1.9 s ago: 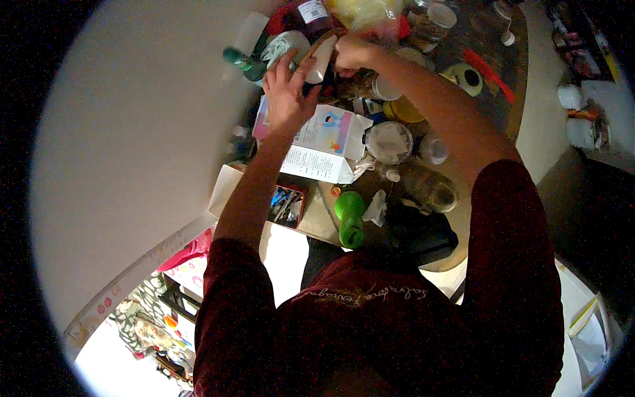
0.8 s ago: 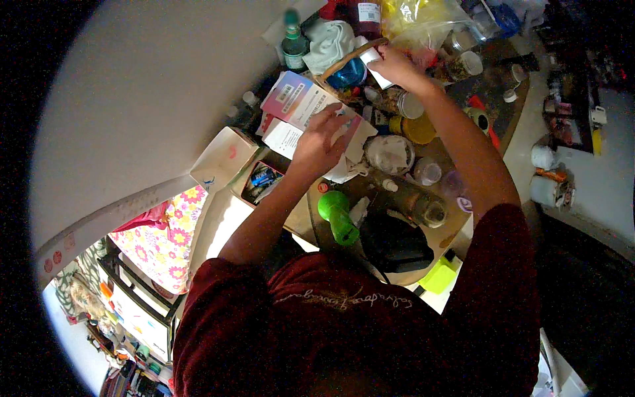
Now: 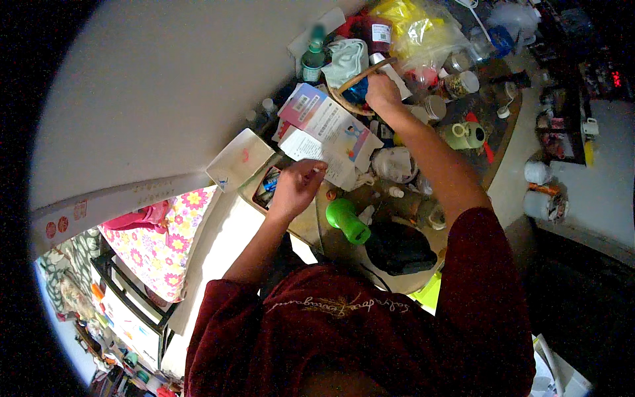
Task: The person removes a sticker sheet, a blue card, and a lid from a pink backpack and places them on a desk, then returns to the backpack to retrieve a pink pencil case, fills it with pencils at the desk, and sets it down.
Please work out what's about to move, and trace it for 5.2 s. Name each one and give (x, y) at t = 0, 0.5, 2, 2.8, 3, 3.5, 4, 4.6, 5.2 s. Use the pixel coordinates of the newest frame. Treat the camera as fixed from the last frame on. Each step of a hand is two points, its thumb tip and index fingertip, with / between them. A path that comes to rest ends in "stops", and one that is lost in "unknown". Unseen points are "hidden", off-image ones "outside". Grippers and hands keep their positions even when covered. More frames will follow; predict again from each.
pink backpack: (137, 216) (137, 216) (137, 216) (137, 216) (137, 216) (137, 216) (137, 216) (137, 216) (112, 223)
left hand: (322, 175)/(323, 168) (345, 71)/(344, 59) (260, 269)/(262, 264) (201, 354)/(201, 348) (216, 363)/(217, 360) (186, 349)/(186, 344) (200, 356)/(198, 352) (193, 374)/(193, 371) (120, 296)/(120, 293)
right hand: (371, 86)/(371, 86) (372, 87)/(370, 73) (416, 108)/(407, 97) (208, 349)/(201, 337) (205, 340)/(200, 332) (176, 316)/(174, 309) (157, 320)/(155, 315) (147, 236)/(150, 229) (129, 250)/(125, 243)

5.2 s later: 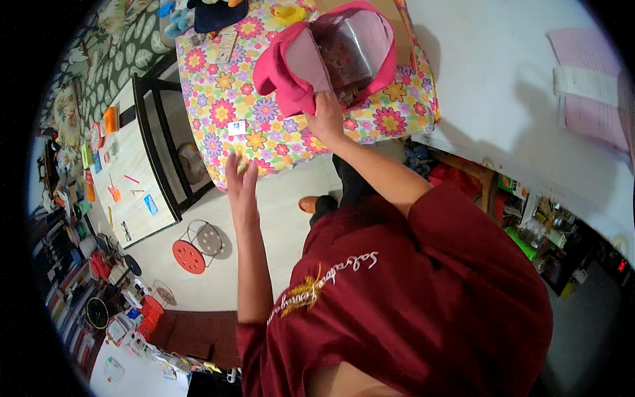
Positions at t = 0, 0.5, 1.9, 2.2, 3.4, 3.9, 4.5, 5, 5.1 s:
pink backpack: (322, 60) (318, 69) (310, 79) (321, 76) (321, 84) stops
clear plastic folder of books: (344, 55) (344, 55) (284, 57) (278, 53) stops
bunch of brown notebooks: hidden hidden (325, 60) (336, 58) (341, 68) (339, 77) (332, 74) (333, 78) (336, 80)
left hand: (253, 162)/(233, 153) (277, 89)/(266, 89) (266, 86)/(261, 85) (271, 86)/(265, 85) (258, 89)/(256, 86) stops
right hand: (307, 109)/(315, 98) (325, 97)/(321, 91) (305, 76)/(305, 74) (318, 76)/(332, 64) (336, 84)/(347, 78) (343, 91)/(347, 80) (325, 86)/(329, 82) (332, 74)/(344, 69) (339, 79)/(350, 72)

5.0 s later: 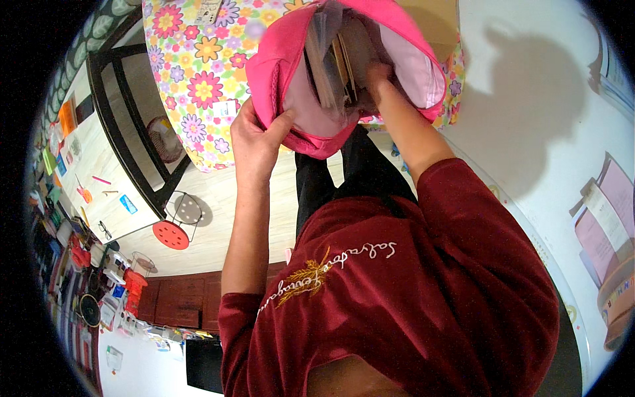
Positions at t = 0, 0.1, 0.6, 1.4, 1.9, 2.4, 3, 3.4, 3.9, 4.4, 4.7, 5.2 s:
clear plastic folder of books: (323, 60) (323, 60) (323, 60) (323, 60) (335, 56) (340, 51) (331, 55) stops
bunch of brown notebooks: (353, 58) (354, 58) (345, 61) (341, 58) (342, 50) (343, 60) (334, 67) (338, 58) (340, 54) (343, 49) (344, 51) (370, 56)
left hand: (289, 111)/(280, 100) (290, 111)/(281, 100) (283, 114)/(273, 100) (298, 113)/(289, 97) (303, 106)/(294, 91) (311, 94)/(302, 82) (287, 108)/(276, 85) (289, 102)/(277, 84) (297, 103)/(290, 88) (296, 100)/(289, 85) (298, 96)/(290, 81) (302, 94)/(294, 81)
right hand: (355, 54)/(368, 47) (359, 58)/(372, 50) (356, 65)/(361, 57) (343, 61)/(350, 47) (332, 56)/(345, 41) (345, 46)/(345, 34) (341, 12)/(354, 11) (356, 36)/(363, 34) (337, 73)/(349, 58) (336, 61)/(348, 48) (336, 72)/(356, 48) (369, 54)/(386, 40)

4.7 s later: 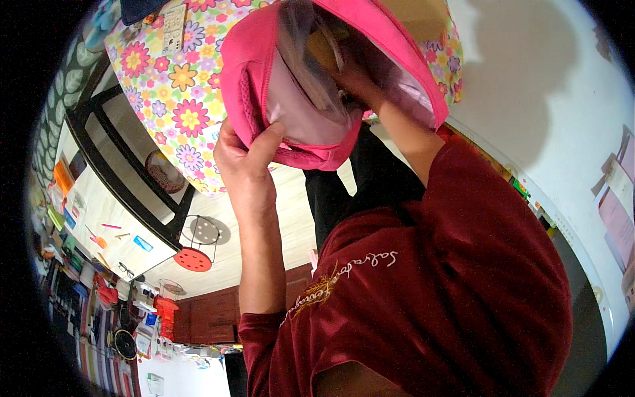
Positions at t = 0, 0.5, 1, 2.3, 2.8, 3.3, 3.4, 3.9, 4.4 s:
pink backpack: (330, 79) (335, 77) (328, 79) (329, 78) (326, 79) (327, 77) (324, 77) (327, 71) (319, 69)
clear plastic folder of books: (303, 58) (303, 58) (337, 45) (311, 53) (308, 57) stops
bunch of brown notebooks: (325, 48) (353, 49) hidden (353, 50) (355, 45) (354, 40) (352, 37) (353, 37) (344, 44)
left hand: (275, 124)/(263, 107) (279, 121)/(267, 106) (249, 134)/(240, 115) (281, 120)/(267, 103) (277, 123)/(263, 109) stops
right hand: (321, 72)/(338, 42) (352, 47)/(368, 27) (364, 57)/(372, 44) (319, 77)/(323, 59) (339, 76)/(345, 64) (335, 70)/(338, 59) (336, 62)/(343, 52) (333, 59)/(340, 37) (326, 77)/(321, 65)

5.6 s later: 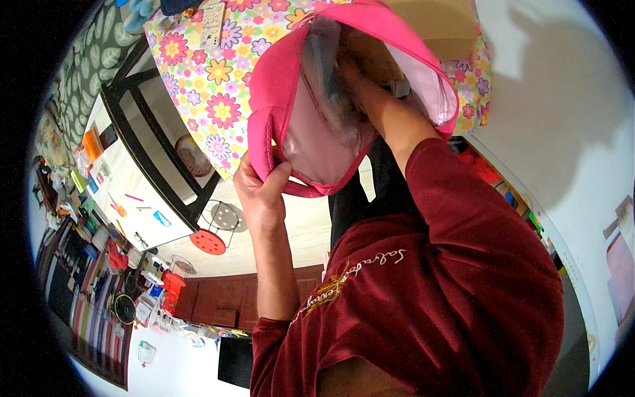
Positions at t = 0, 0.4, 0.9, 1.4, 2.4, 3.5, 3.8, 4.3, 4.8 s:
pink backpack: (347, 97) (350, 98) (351, 96) (358, 86) (360, 71) (402, 43) (403, 52) stops
pink cartoon pencil case: hidden hidden hidden hidden hidden (317, 81) (317, 81) (311, 84) (257, 281)
left hand: (284, 165)/(277, 148) (284, 165)/(276, 147) (291, 155)/(281, 132) (344, 128)/(334, 118) (384, 112)/(379, 107) (342, 226)/(345, 223) (324, 248)/(327, 246) (350, 246)/(354, 244) (269, 264)/(265, 252)
right hand: (334, 48)/(340, 39) (329, 47)/(335, 38) (327, 42)/(332, 32) (313, 68)/(306, 51) (386, 158)/(398, 115) (480, 51)/(498, 27) (353, 115)/(354, 84) (318, 91)/(326, 78) (275, 279)/(268, 275)

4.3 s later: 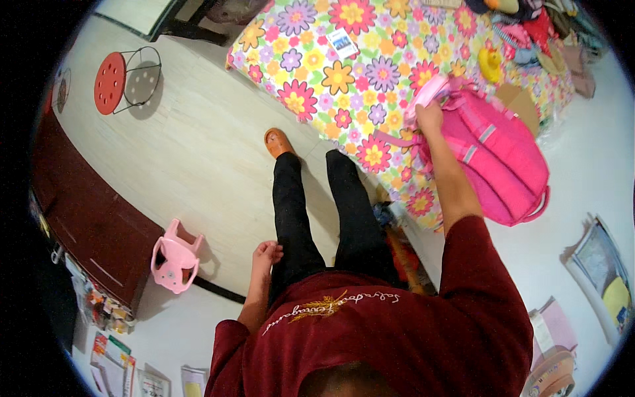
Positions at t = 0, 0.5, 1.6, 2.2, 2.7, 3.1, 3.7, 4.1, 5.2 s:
pink cartoon pencil case: (427, 99) (199, 188) (48, 143) hidden hidden (43, 168) (44, 187) (44, 208) (73, 180)
left hand: (274, 241)/(276, 242) (227, 179)/(228, 157) (68, 117)/(97, 75) unknown
right hand: (415, 105)/(426, 107) (241, 211)/(239, 196) (53, 126)/(72, 71) (90, 48)/(96, 75) unknown

